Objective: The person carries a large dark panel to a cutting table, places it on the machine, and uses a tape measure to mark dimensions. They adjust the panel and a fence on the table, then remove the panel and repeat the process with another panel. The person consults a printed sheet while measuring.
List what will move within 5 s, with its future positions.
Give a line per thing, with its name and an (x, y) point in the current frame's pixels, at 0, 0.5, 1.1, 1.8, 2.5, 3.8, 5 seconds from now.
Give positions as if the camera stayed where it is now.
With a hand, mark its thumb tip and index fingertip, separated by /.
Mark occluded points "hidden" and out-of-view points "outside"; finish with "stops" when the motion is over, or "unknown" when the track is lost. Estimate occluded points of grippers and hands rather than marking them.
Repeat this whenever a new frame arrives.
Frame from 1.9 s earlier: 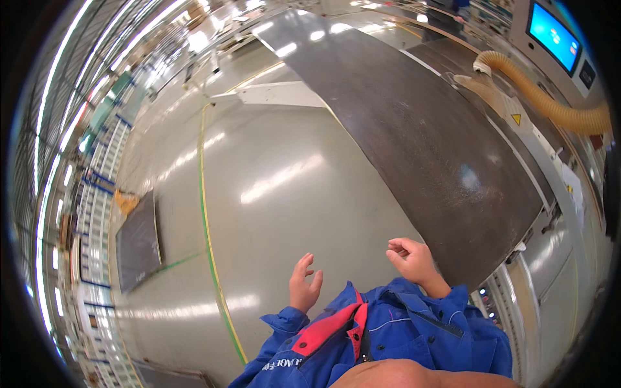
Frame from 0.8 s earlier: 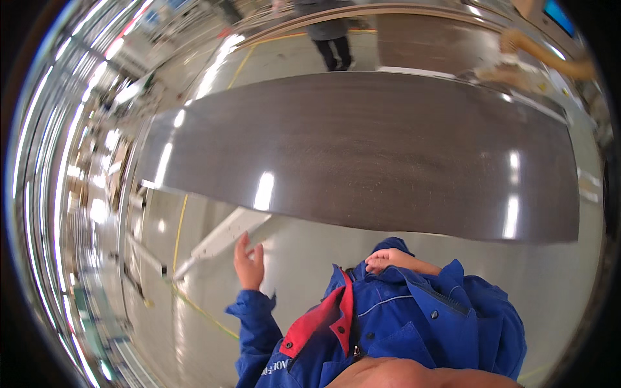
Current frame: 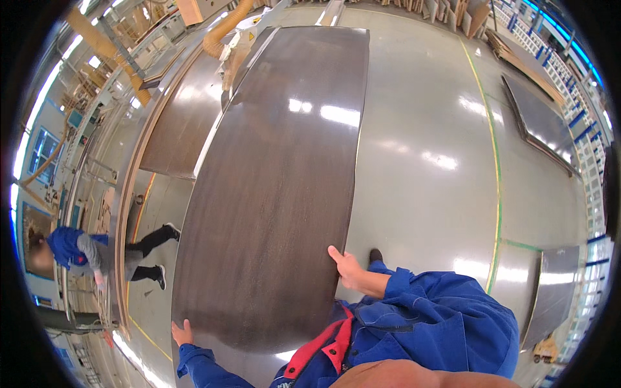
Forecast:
large dark brown panel: (272, 213) (273, 236) (274, 259) (359, 116) (374, 12) outside outside
left hand: (187, 320)/(172, 321) (174, 323)/(174, 329) (161, 333)/(162, 341) (310, 134)/(173, 195) outside outside outside
right hand: (331, 247)/(326, 253) (352, 257)/(351, 265) (362, 273)/(355, 287) (393, 169)/(381, 191) (398, 54)/(399, 62) outside/(371, 5) outside

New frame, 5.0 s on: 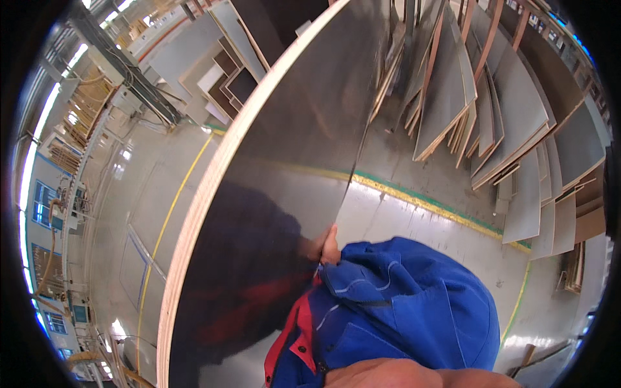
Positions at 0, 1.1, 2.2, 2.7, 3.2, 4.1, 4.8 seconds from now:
large dark brown panel: (262, 209) (351, 106) (344, 125) (337, 155) (348, 139) (352, 115) (346, 149)
left hand: outside (264, 104)/(242, 113) (297, 215)/(291, 211) (268, 297)/(260, 294) (280, 271)/(277, 272) (287, 220)/(291, 233) (283, 287)/(283, 294)
right hand: (335, 224)/(322, 230) (351, 158)/(335, 156) (318, 158)/(325, 161) (314, 192)/(325, 186) (329, 159)/(340, 156) (323, 155)/(338, 154) (340, 158)/(343, 158)

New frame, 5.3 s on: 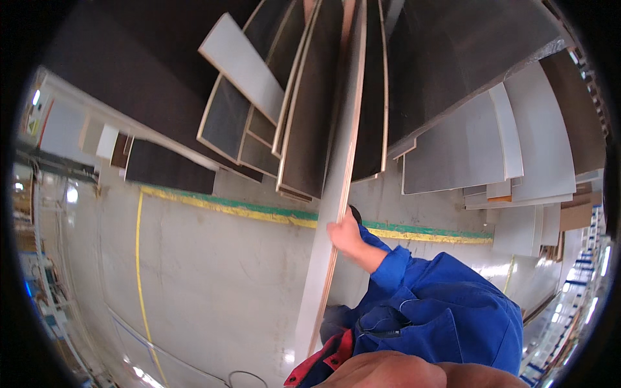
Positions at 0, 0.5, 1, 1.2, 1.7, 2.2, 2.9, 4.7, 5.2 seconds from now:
large dark brown panel: (340, 175) (347, 124) (336, 109) (338, 107) (348, 112) (350, 126) (336, 152) hidden hidden
left hand: (305, 349)/(309, 357) (322, 273)/(325, 286) (312, 232)/(315, 243) (315, 235)/(317, 248) (318, 229)/(326, 244) (322, 340)/(318, 340) (357, 323)/(340, 317) unknown
right hand: (330, 221)/(340, 200) (369, 207)/(372, 190) (339, 198)/(350, 179) (317, 197)/(336, 170) (326, 195)/(343, 166) (324, 206)/(336, 192) (319, 198)/(320, 192) outside unknown

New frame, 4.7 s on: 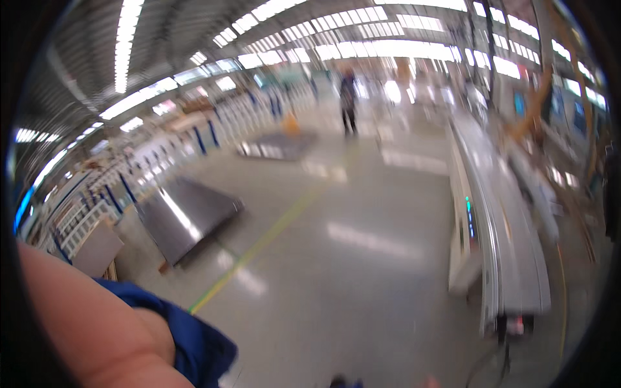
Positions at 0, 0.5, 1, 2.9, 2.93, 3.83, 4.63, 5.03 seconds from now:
stack of printed paper sheets: hidden (539, 184) (539, 184) (525, 170) (523, 169) (489, 181) stops
yellow tape measure: hidden hidden hidden (528, 168) (524, 168) (495, 171) stops
aluminium rip fence with cream bracket: hidden (528, 195) (528, 195) (528, 195) (528, 195) (523, 195) (522, 181) (533, 187)
right hand: (419, 375)/(423, 363) (546, 234)/(539, 233) (492, 209)/(494, 212) (527, 172)/(528, 170) (523, 173)/(524, 171) (539, 215)/(544, 218) (534, 209)/(543, 212) (545, 215)/(552, 219)

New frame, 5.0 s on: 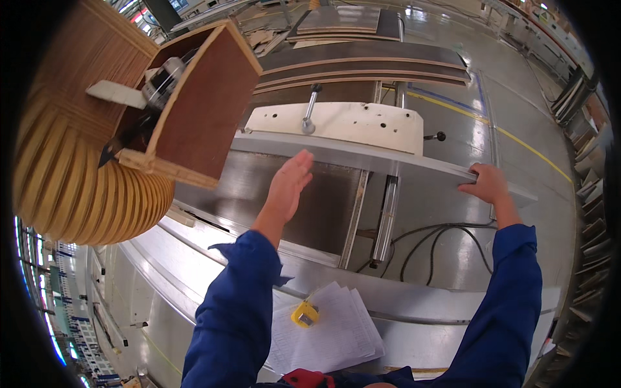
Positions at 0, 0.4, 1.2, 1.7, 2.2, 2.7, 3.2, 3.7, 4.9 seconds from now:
stack of printed paper sheets: (325, 332) (325, 332) (325, 332) (318, 347) (212, 326) (148, 320) (123, 308) stops
yellow tape measure: (305, 313) (305, 313) (305, 313) (321, 323) (227, 299) (169, 292) (174, 298) stops
aluminium rip fence with cream bracket: (335, 141) (348, 100) (488, 135) (488, 135) (488, 135) (488, 135) hidden hidden hidden
stack of long dark panel strips: (340, 63) (340, 63) (340, 63) (340, 63) (340, 63) (340, 63) (340, 63) (340, 63) (95, 251)
aluminium sliding saw table: (189, 262) (189, 262) (207, 281) (197, 266) (166, 234) (166, 234) (149, 227) (131, 231) (109, 218)
left hand: (303, 172)/(303, 157) (228, 322)/(214, 313) (235, 324)/(240, 331) (259, 338)/(258, 338) (225, 366)/(227, 372) (186, 372)/(188, 371) (145, 354)/(136, 357) (150, 380)/(150, 386) (89, 282)/(90, 279)
right hand: (462, 191)/(473, 176) (440, 200)/(453, 187) (524, 147)/(529, 132) (347, 346)/(357, 309) (246, 323)/(259, 296) (177, 298)/(175, 278) (133, 248)/(141, 235) (131, 234)/(134, 224) (114, 242)/(114, 229)

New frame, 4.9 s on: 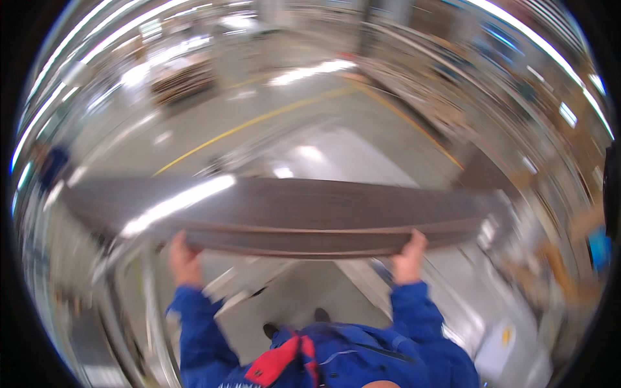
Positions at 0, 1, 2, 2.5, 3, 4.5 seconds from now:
stack of long dark panel strips: (301, 215) (193, 302) (213, 346) (210, 328) (215, 317) (311, 239)
left hand: (182, 238)/(187, 232) (170, 337)/(174, 331) (196, 376)/(200, 370) (199, 354)/(205, 350) (186, 317)/(161, 311) (259, 308)/(256, 262)
right hand: (401, 245)/(409, 226) (376, 271)/(386, 259) (392, 288)/(394, 286) (380, 233)/(374, 236) (376, 238)/(366, 243) (472, 337)/(487, 342)

